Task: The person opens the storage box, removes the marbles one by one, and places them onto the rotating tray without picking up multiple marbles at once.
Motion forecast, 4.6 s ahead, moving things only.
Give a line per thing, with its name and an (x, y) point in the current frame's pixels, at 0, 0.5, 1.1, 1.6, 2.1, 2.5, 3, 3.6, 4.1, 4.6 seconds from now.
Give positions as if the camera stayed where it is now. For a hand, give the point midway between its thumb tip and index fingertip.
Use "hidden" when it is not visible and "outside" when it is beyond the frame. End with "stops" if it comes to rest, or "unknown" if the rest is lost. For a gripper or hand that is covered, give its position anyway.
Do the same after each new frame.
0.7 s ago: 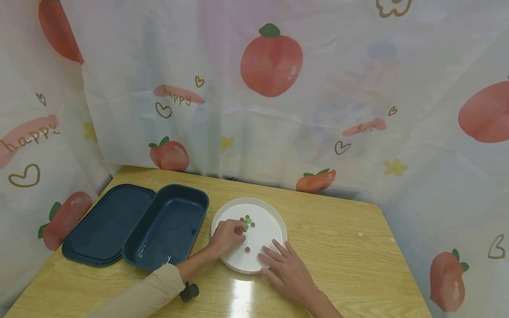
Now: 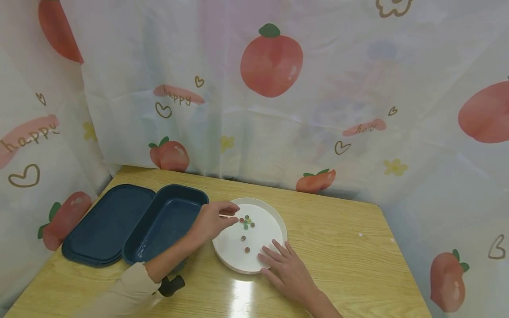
blue glass marble: hidden hidden hidden hidden hidden hidden hidden hidden (206, 215) (228, 213)
left hand: (249, 214) (221, 206) (210, 214) (206, 223) (203, 229) (204, 232) (204, 231) (204, 222) (216, 215) (238, 213)

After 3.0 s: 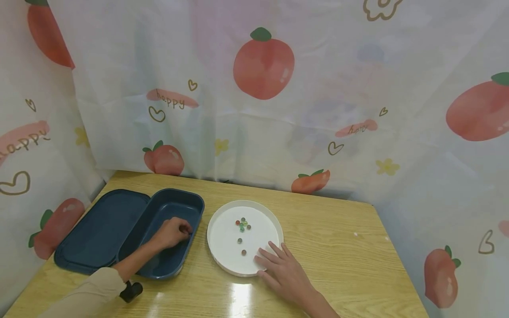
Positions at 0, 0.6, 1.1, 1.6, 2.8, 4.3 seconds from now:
blue glass marble: hidden hidden (202, 218) (223, 215) (252, 213) (252, 218)
left hand: (200, 235) (200, 226) (212, 218) (234, 215) (263, 213) (261, 217)

